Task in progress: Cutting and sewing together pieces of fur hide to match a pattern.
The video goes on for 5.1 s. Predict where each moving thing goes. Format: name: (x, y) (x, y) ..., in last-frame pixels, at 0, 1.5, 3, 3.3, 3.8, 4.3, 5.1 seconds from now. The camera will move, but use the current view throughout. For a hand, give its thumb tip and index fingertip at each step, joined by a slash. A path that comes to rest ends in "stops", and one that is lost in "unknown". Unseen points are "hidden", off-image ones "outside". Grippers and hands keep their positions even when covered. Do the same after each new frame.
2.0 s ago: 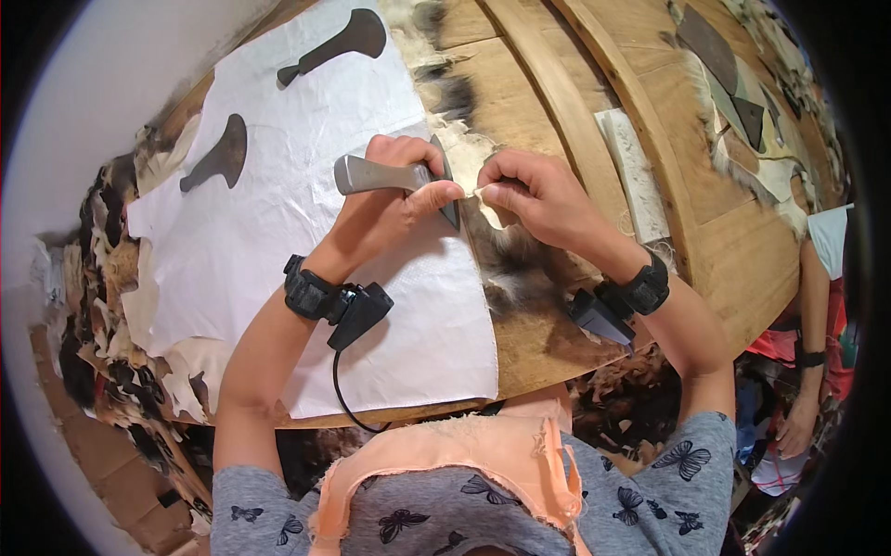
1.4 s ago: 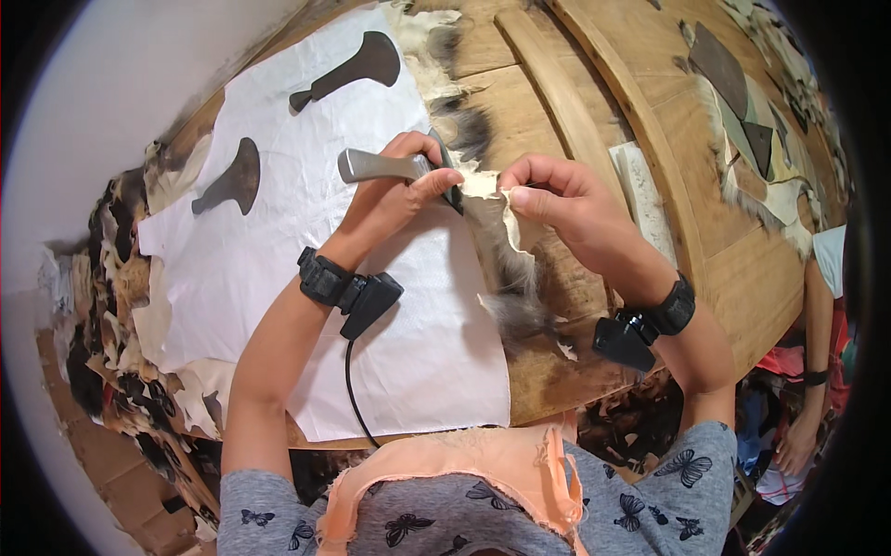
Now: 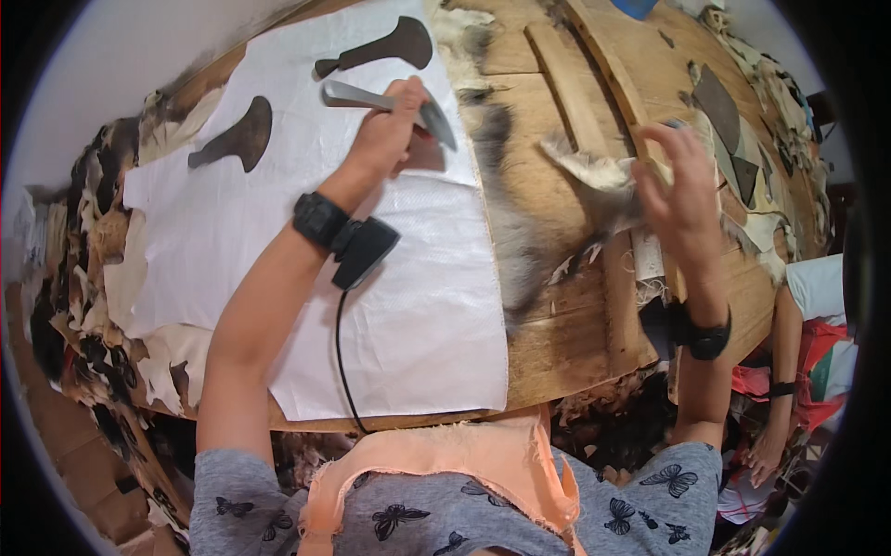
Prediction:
silver half-moon fur knife: (387, 106) (420, 116) (226, 203) (249, 199) (264, 201) (334, 230) (373, 276)
long fur scrap strip: (596, 178) (627, 180) (579, 261) (582, 310) hidden hidden hidden
small dark fur scrap: hidden (470, 107) (568, 219) (568, 219) (566, 226) hidden hidden
left hand: (416, 83)/(424, 106) (472, 120)/(450, 127) (223, 175)/(253, 192) (254, 177)/(281, 196) (290, 186)/(305, 206) (378, 233)/(373, 242) (385, 303)/(367, 269)
right hand: (643, 158)/(644, 133) (486, 109)/(480, 104) (608, 297)/(643, 259) (598, 362)/(615, 343) (581, 251)/(583, 216) (595, 416)/(596, 387) (343, 315)/(319, 284)

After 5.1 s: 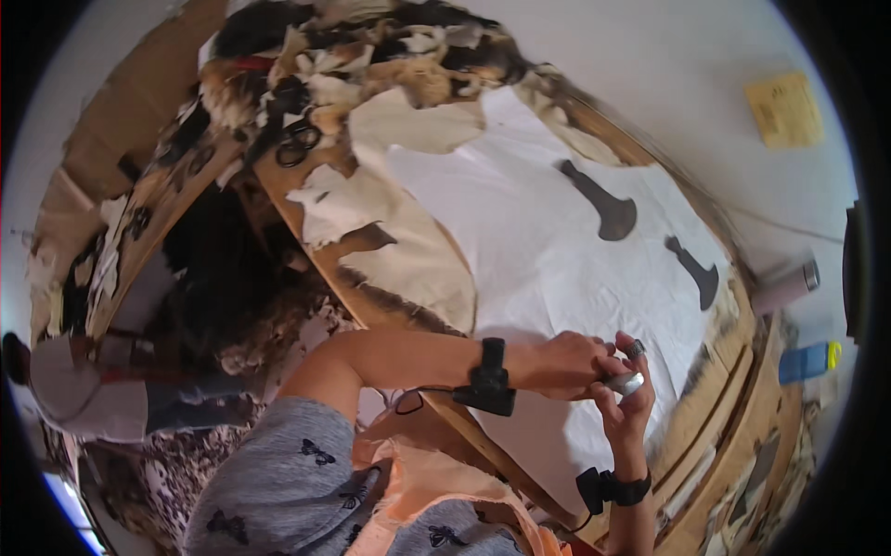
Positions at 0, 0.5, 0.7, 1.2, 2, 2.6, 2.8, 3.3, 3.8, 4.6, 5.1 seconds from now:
silver half-moon fur knife: (624, 382) (654, 374) (630, 387) (609, 390) (685, 444) (675, 454) (679, 455) (686, 473) (645, 467) (659, 452) (668, 439)
white and tan paper pattern: (571, 271) (571, 271) (559, 283) (564, 295) (596, 314) (601, 295) (599, 287) (606, 301) (613, 312) stops
short flat wooden slat: (707, 431) (707, 431) (707, 431) (707, 431) (707, 431) (707, 431) (707, 431) (731, 387) (666, 376) (664, 372) (661, 379)
left hand: (596, 397)/(609, 372) (475, 332)/(482, 318) (460, 341)/(474, 325) (471, 338)/(490, 350) (558, 262)/(557, 257) (647, 271)/(648, 263) (650, 284)/(651, 278) (641, 293)/(653, 274) (635, 287)/(642, 282) (594, 339)/(613, 332) (583, 434)/(610, 408)
right hand: (589, 383)/(601, 355) (645, 380)/(651, 371) (625, 399)/(632, 377) (608, 405)/(615, 377) (677, 445)/(697, 445) (667, 461)/(688, 451) (669, 463)/(694, 451) (673, 479)/(699, 456) (635, 480)/(654, 453) (648, 462)/(668, 439) (658, 446)/(672, 431)

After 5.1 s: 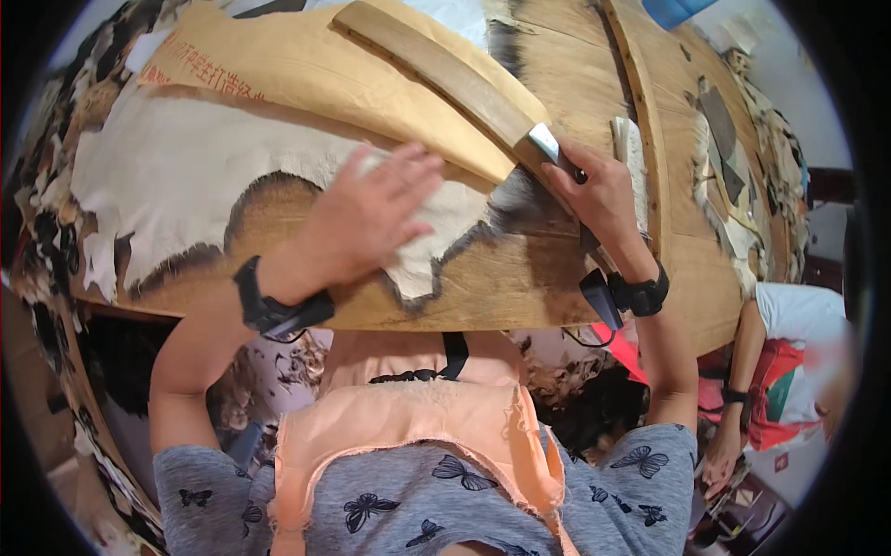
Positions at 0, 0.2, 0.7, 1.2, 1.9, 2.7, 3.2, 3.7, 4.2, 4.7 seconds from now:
silver half-moon fur knife: (554, 152) (549, 150) (578, 184) (550, 155) (518, 98) (521, 102) (543, 139) (561, 220) stops
short flat wooden slat: (466, 90) (468, 92) (472, 91) (479, 105) (451, 57) (460, 43) (517, 71) (467, 33) stops
left hand: (418, 219)/(429, 167) (474, 273)/(472, 205) (489, 303)/(482, 234) (475, 298)/(478, 239) (479, 303)/(480, 240) (475, 304)/(476, 242) (481, 298)/(481, 246) (477, 259)/(475, 232) (489, 263)/(481, 228) (495, 264)/(485, 221)
right hand: (550, 167)/(555, 139) (551, 175)/(555, 142) (484, 192)/(479, 177) (557, 199)/(575, 168) (524, 141)/(535, 110) (522, 123)/(534, 112) (554, 162)/(564, 150) (488, 186)/(492, 181) (491, 195)/(495, 188) (404, 140)/(404, 133)

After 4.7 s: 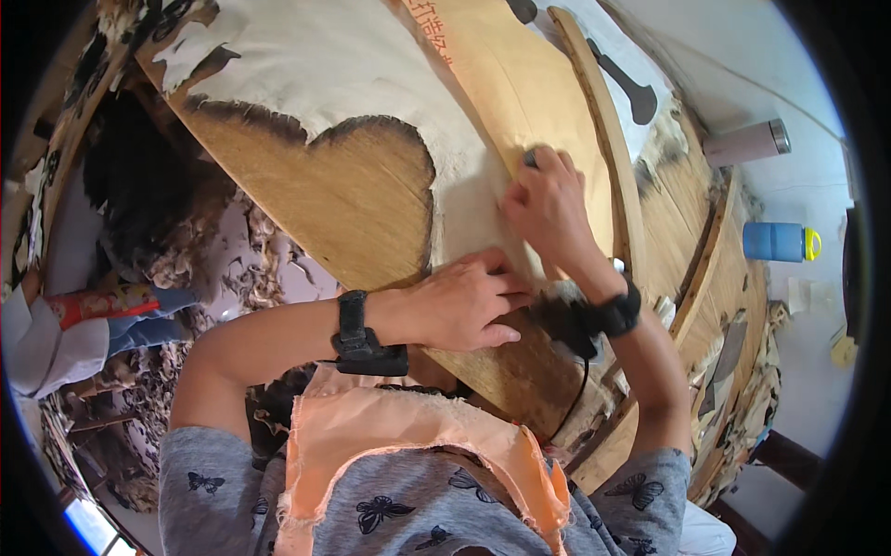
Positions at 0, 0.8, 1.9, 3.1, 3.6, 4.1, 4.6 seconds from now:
silver half-moon fur knife: (583, 344) (583, 344) (583, 344) (635, 286) (628, 266) (575, 265) (569, 269)
left hand: (509, 339)/(526, 302) (437, 209)/(456, 167) (436, 235)/(462, 175) (422, 211)/(454, 161) (490, 308)/(516, 281) (502, 310)/(504, 303) (502, 305)/(506, 300)
right hand: (519, 193)/(522, 187) (491, 148)/(496, 148) (547, 152)/(554, 136) (618, 297)/(627, 290) (613, 237)/(584, 227) (537, 261)/(519, 248) (532, 258)/(527, 248)

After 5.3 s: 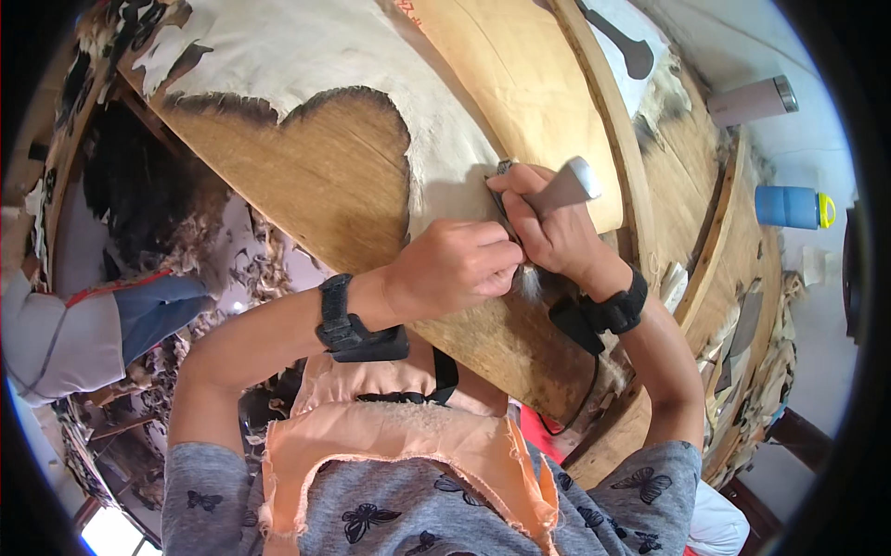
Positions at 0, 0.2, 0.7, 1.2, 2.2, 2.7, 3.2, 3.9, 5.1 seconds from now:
silver half-moon fur knife: (546, 197) (521, 143) (500, 111) (499, 121) outside outside outside outside outside
large cream-backed fur hide piece: (355, 56) (348, 53) (349, 62) (354, 61) (333, 71) (322, 71) (314, 69) (304, 68) (306, 81)
left hand: (501, 266)/(506, 265) (497, 261)/(514, 258) (472, 218)/(456, 182) (458, 198)/(462, 181) (407, 99)/(402, 80) (381, 66)/(392, 62) (370, 42)/(362, 32) outside outside
right hand: (509, 197)/(504, 186) (487, 157)/(481, 149) (481, 135)/(466, 128) (486, 143)/(478, 135) (417, 38)/(416, 36) (409, 33)/(402, 32) (377, 2)/outside outside outside

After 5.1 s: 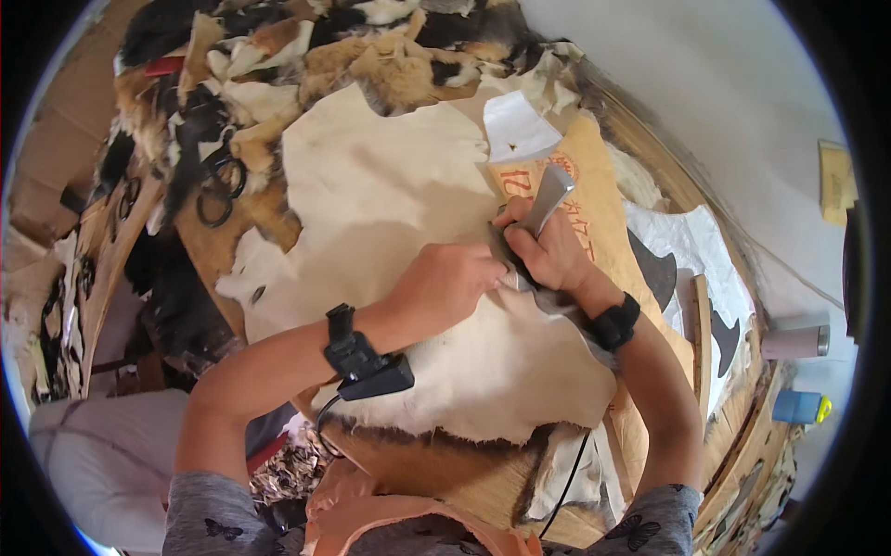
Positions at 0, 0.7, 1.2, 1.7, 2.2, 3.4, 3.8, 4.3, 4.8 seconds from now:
silver half-moon fur knife: (537, 213) (493, 156) (486, 147) (445, 102) (436, 91) (525, 384) (551, 434) hidden hidden
large cream-backed fur hide piece: (404, 264) (393, 222) (398, 236) (382, 165) (376, 189) (379, 262) (404, 288) (463, 338) (531, 418)
left hand: (490, 280)/(497, 274) (471, 249)/(471, 230) (437, 214)/(450, 202) (374, 142)/(397, 124) (276, 140)/(297, 121) (362, 195)/(388, 169) (360, 204)/(377, 159) (368, 288)/(369, 242) (433, 367)/(429, 351)
right hand: (515, 231)/(506, 224) (467, 164)/(461, 162) (461, 161)/(456, 159) (421, 120)/(416, 122) (411, 107)/(403, 106) (525, 399)/(536, 374) (548, 449)/(561, 437) (737, 383)/(745, 377) (679, 335)/(698, 326)

